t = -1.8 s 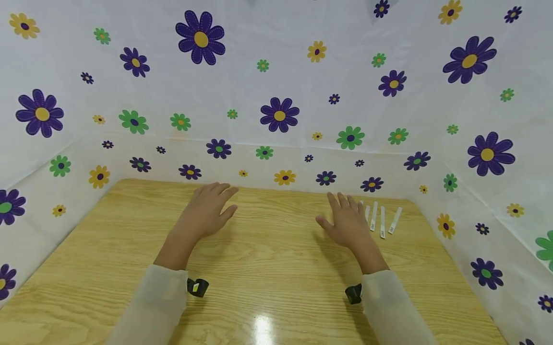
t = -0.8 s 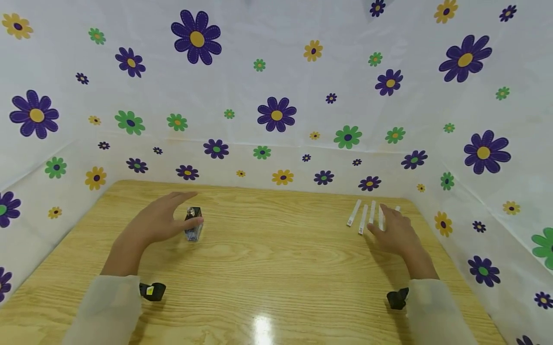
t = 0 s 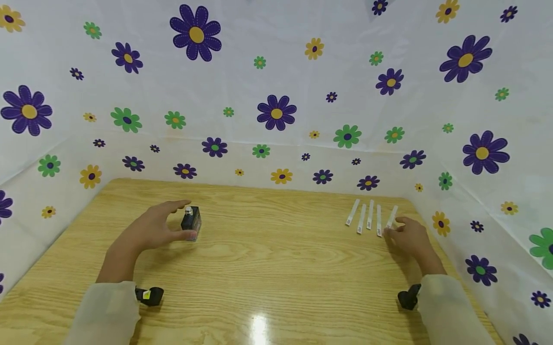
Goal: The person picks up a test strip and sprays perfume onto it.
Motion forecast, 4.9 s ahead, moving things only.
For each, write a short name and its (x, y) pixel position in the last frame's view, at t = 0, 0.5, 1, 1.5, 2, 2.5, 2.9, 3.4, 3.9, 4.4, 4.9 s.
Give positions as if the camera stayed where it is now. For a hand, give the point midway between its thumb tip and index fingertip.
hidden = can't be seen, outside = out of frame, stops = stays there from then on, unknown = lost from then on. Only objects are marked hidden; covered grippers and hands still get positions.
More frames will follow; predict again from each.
dark glass perfume bottle: (191, 223) (192, 223) (192, 222) (192, 223) (193, 223) (193, 222) (193, 222) (192, 222) (192, 222) (193, 222) (191, 211)
white paper test strip: (391, 218) (391, 218) (391, 218) (392, 217) (383, 214) (382, 213) (373, 214) (374, 214) (375, 215) (375, 209) (368, 202)
left hand: (197, 216) (201, 214) (203, 215) (203, 216) (203, 216) (203, 216) (203, 216) (203, 217) (202, 217) (202, 216) (200, 203)
right hand: (389, 223) (387, 225) (387, 228) (387, 228) (387, 227) (387, 226) (386, 227) (386, 226) (385, 226) (384, 220) (372, 210)

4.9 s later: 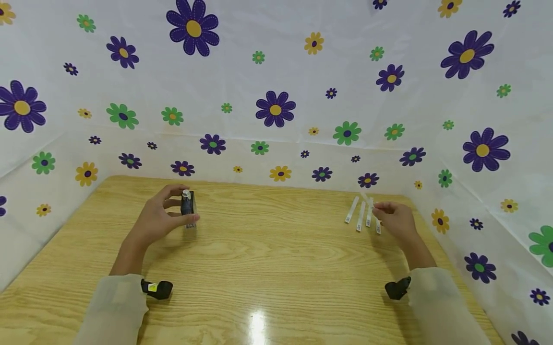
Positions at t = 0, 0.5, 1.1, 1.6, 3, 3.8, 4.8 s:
dark glass perfume bottle: (188, 209) (195, 203) (204, 206) (207, 204) (216, 209) stops
white paper test strip: (368, 200) (331, 187) (293, 189) (272, 197) (251, 210) stops
left hand: (198, 201) (205, 194) (212, 198) (220, 196) (234, 204) stops
right hand: (371, 207) (343, 202) (307, 204) (287, 210) (269, 223) stops

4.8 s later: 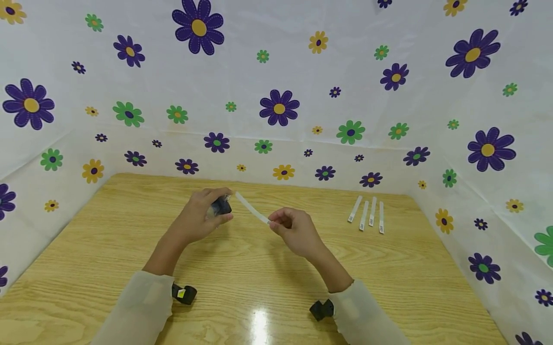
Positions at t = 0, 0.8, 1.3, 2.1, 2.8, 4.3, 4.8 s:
white paper test strip: (253, 209) (257, 207) (279, 200) (306, 200) (305, 204) stops
right hand: (271, 223) (275, 221) (293, 212) (313, 206) (312, 211) (372, 215) (380, 219)

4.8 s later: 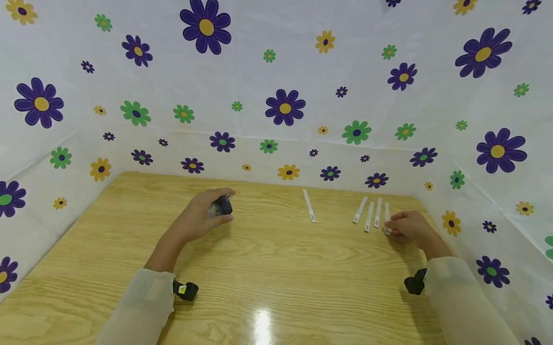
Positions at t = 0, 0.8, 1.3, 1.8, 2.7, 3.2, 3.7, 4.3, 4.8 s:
white paper test strip: (387, 218) (385, 217) (392, 213) (373, 206) (322, 207) (295, 209) (274, 208) (260, 209) (255, 212)
right hand: (386, 220) (388, 225) (392, 222) (374, 212) (329, 217) (307, 220) (286, 221) (273, 222) (269, 225)

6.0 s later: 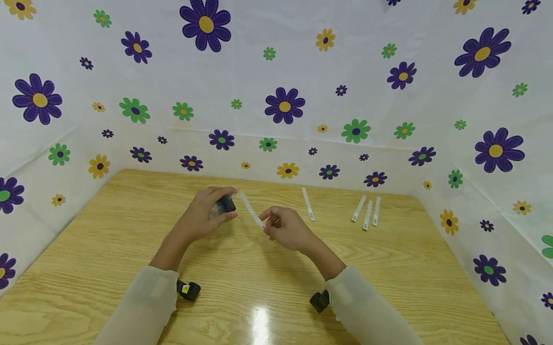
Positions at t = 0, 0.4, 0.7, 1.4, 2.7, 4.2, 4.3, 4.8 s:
white paper test strip: (252, 211) (252, 210) (252, 210) (256, 209) (288, 200) (296, 199) stops
right hand: (264, 223) (264, 223) (265, 223) (267, 221) (294, 207) (299, 202) stops

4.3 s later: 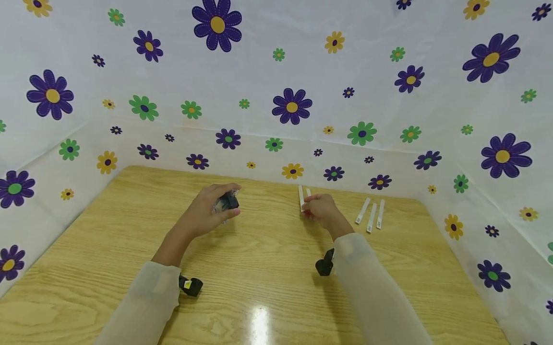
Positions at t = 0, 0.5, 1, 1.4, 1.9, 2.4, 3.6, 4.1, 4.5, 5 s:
white paper test strip: (380, 215) (380, 215) (380, 215) (380, 215) (380, 215) (380, 215) (380, 215) (378, 210) (380, 210) (367, 202)
right hand: (303, 203) (303, 204) (315, 204) (336, 207) (361, 211) (379, 216) (378, 220) (379, 219) (382, 217) (367, 215)

